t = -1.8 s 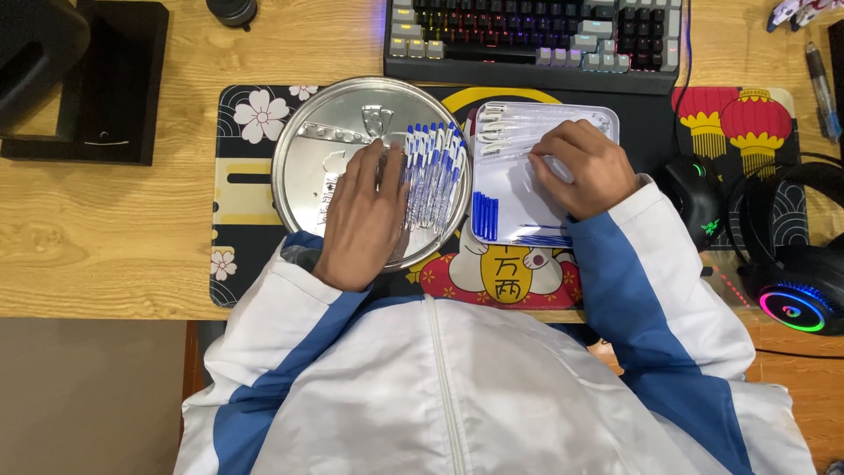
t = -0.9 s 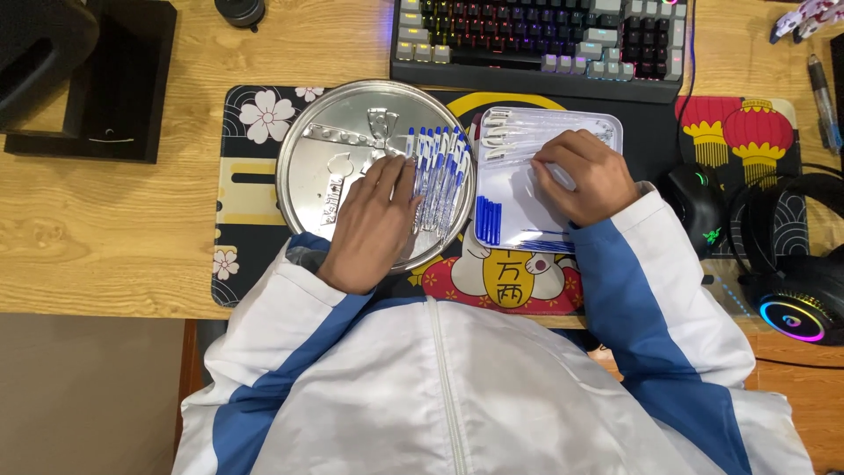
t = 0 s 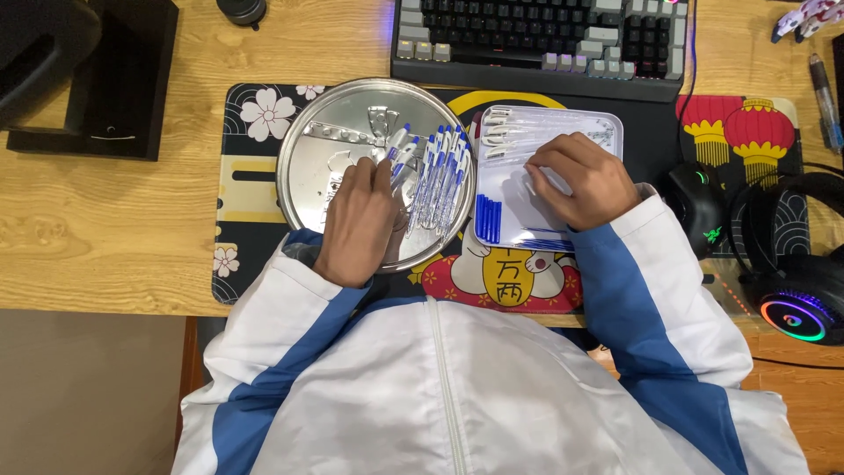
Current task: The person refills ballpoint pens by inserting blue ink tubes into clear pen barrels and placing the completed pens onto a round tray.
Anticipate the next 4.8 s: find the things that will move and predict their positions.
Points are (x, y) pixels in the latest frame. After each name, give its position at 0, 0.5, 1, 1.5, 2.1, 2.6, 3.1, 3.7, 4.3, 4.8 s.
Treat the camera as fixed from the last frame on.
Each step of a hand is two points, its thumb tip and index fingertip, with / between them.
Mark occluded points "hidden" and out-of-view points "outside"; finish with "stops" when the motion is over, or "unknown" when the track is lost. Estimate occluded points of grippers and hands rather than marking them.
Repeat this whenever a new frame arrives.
clear pen barrel with white clip: (402, 161) (437, 160) (454, 201) (449, 179) (453, 179) (451, 178) (475, 213) (452, 189) (441, 197) (437, 189)
blue pen plunger: hidden hidden (474, 196) (469, 165) (469, 165) (484, 188) (499, 210) (575, 158) (556, 168) (574, 149)
left hand: (387, 201)/(385, 164) (411, 201)/(436, 155) (444, 214)/(457, 191) (431, 201)/(444, 176) (432, 204)/(447, 175) (428, 201)/(449, 166) (455, 224)/(475, 197) (429, 202)/(441, 179) (412, 209)/(471, 180) (409, 207)/(466, 176)
right hand: (525, 163)/(530, 166) (487, 198)/(481, 158) (470, 202)/(466, 189) (446, 242)/(428, 228) (444, 241)/(424, 228) (450, 241)/(432, 242) (499, 193)/(501, 222) (599, 141)/(598, 150) (576, 158)/(579, 154) (573, 153)/(569, 146)

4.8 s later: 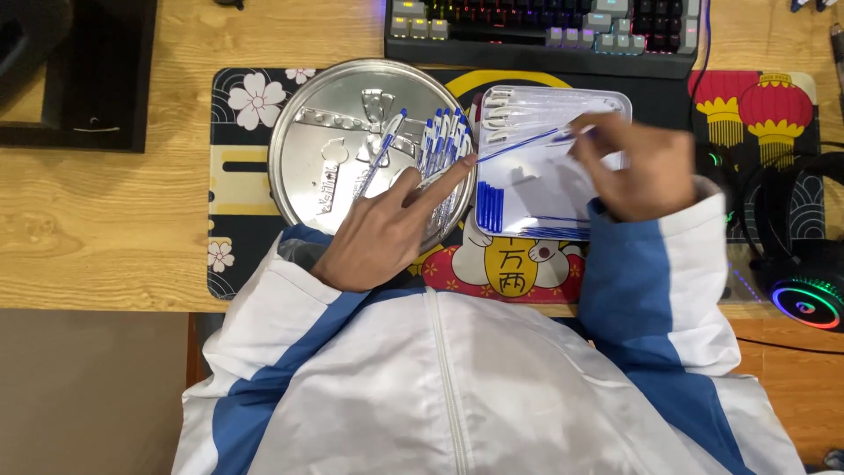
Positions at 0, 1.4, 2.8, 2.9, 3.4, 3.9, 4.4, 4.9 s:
clear pen barrel with white clip: (435, 178) hidden hidden hidden (436, 193) stops
blue pen plunger: (580, 132) (504, 207) stops
blue ink tube: (514, 145) (510, 137) (505, 146) (503, 156) (518, 164) (559, 175) (586, 174) (560, 212)
left hand: (407, 197)/(465, 164) (423, 199)/(468, 154) (424, 202)/(469, 154) (426, 205)/(470, 162) (429, 212)/(479, 172) (423, 207)/(474, 187) (434, 212)/(475, 188) (424, 205)/(475, 186)
right hand: (579, 136)/(575, 128) (514, 226)/(511, 215) (513, 207)/(504, 186) (521, 198)/(512, 163) (528, 181)/(510, 154) (583, 163)/(578, 157) (604, 179)/(596, 168) (565, 218)/(564, 207)

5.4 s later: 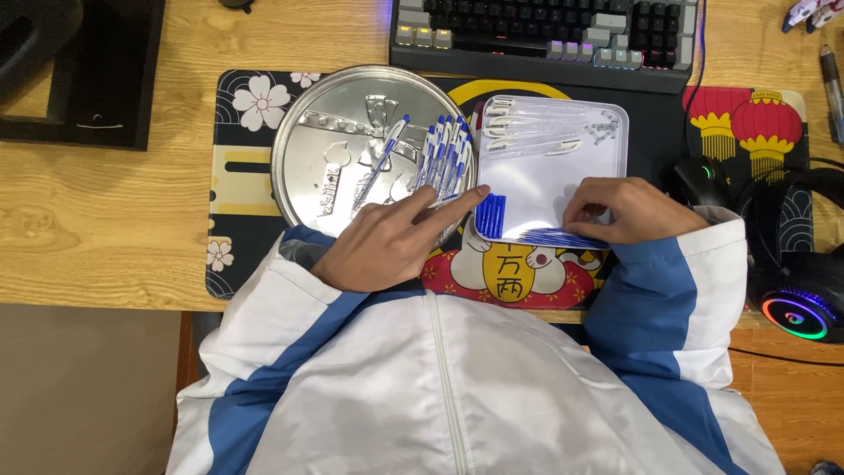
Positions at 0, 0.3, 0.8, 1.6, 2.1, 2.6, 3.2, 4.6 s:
clear pen barrel with white clip: (446, 202) (444, 202) (472, 215) (472, 223) (472, 225) (478, 216) (478, 217) (483, 232)
left hand: (430, 210)/(482, 193) (430, 213)/(481, 193) (449, 226)/(477, 202) (460, 227)/(470, 222) (462, 233)/(471, 226) (451, 219)/(476, 213) (442, 210)/(476, 200) (467, 241)/(476, 218)
right hand: (573, 231)/(567, 226) (568, 233)/(566, 219) (494, 223)/(480, 207) (479, 230)/(468, 215) (481, 230)/(469, 220) (497, 219)/(486, 212) (588, 141)/(592, 135) (490, 227)/(478, 211)

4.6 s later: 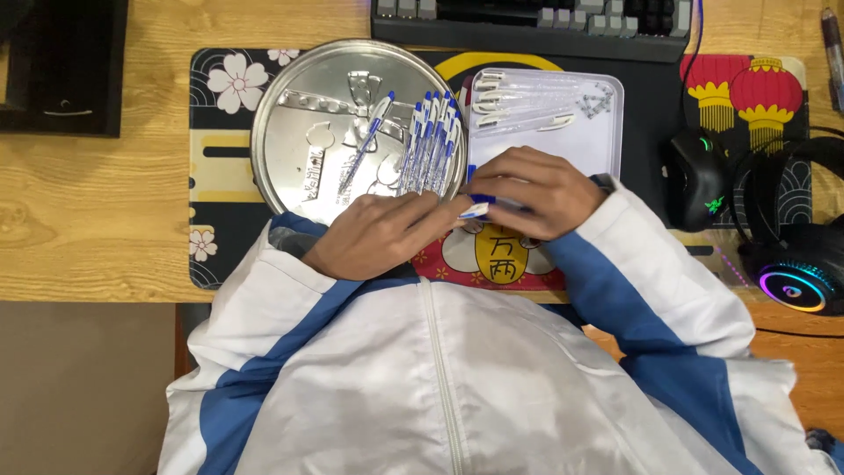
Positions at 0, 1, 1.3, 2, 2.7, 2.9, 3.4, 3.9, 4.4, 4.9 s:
clear pen barrel with white clip: (472, 212) (535, 131) (529, 149) (513, 135) (501, 136) (499, 139) (517, 122) stops
left hand: (455, 222)/(464, 198) (429, 194)/(461, 165) (437, 205)/(464, 176) (438, 203)/(456, 185) (439, 205)/(453, 189) (438, 207)/(452, 191) (433, 202)/(447, 189) (427, 195)/(440, 182) (395, 164)/(384, 128) (408, 179)/(391, 145)
right hand: (480, 206)/(466, 191) (565, 139)/(566, 121) (557, 151)/(559, 142) (535, 134)/(538, 134) (522, 140)/(523, 138) (517, 147)/(516, 145) (509, 158)/(502, 151) stops

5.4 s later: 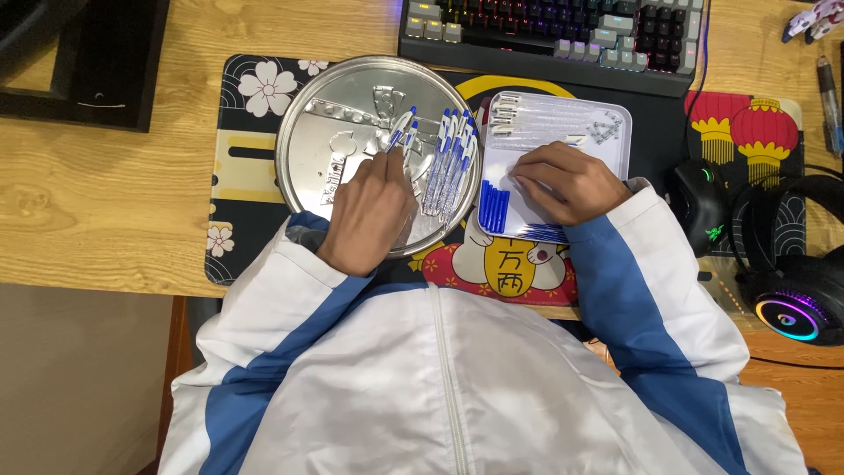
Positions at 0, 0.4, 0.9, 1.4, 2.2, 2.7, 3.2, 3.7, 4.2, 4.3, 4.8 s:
clear pen barrel with white clip: (409, 145) (435, 148) (460, 186) (455, 166) (464, 162) (495, 210) (485, 202) (471, 192) (468, 189) (471, 188) (471, 182)
blue pen plunger: (415, 124) (449, 140) (503, 167) (488, 142) (482, 141) (531, 205) (527, 199) (608, 151) (538, 163) (536, 167) (509, 199)
left hand: (402, 193)/(397, 153) (424, 183)/(427, 143) (452, 200)/(464, 174) (443, 189)/(459, 154) (441, 191)/(462, 162) (463, 217)/(490, 197) (463, 214)/(484, 193) (438, 196)/(456, 183) (446, 201)/(467, 176) (448, 205)/(469, 179) (451, 197)/(469, 171)
right hand: (521, 180)/(516, 175) (505, 185)/(494, 175) (487, 196)/(475, 171) (464, 235)/(442, 224) (441, 250)/(435, 243) (545, 173)/(526, 212) (533, 170)/(541, 227) (644, 132)/(617, 161) (551, 164)/(553, 150) (548, 166)/(552, 155) (511, 218)/(526, 212)

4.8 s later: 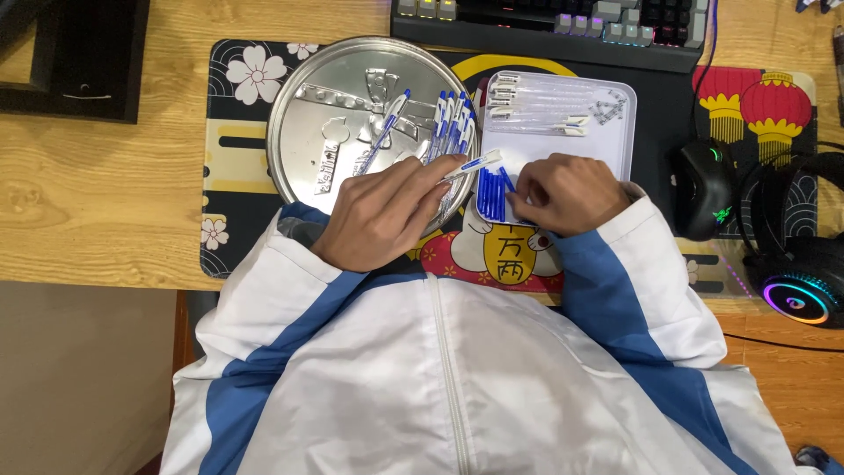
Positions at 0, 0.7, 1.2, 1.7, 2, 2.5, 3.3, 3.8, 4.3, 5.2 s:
clear pen barrel with white clip: (467, 168) (466, 168) (467, 170) (468, 173) (471, 172) (476, 187) (476, 170) (454, 166) (441, 161) (468, 185)
blue pen plunger: (509, 185) (499, 195) stops
blue ink tube: hidden hidden hidden hidden hidden hidden (530, 164) (587, 139) (633, 124) (573, 200)
left hand: (447, 184)/(465, 156) (445, 182)/(467, 157) (447, 188)/(468, 160) (449, 190)/(470, 163) (448, 190)/(471, 163) (441, 194)/(467, 181) (444, 184)/(464, 165) (423, 178)/(435, 158) (412, 174)/(432, 144) (430, 188)/(465, 173)
right hand: (512, 204)/(527, 197) (500, 210)/(501, 201) (502, 210)/(502, 201) (502, 211)/(500, 205) (514, 200)/(510, 197) (508, 194)/(494, 179) (554, 165)/(539, 165) (642, 131)/(631, 131) (666, 115)/(657, 128) (583, 204)/(584, 194)

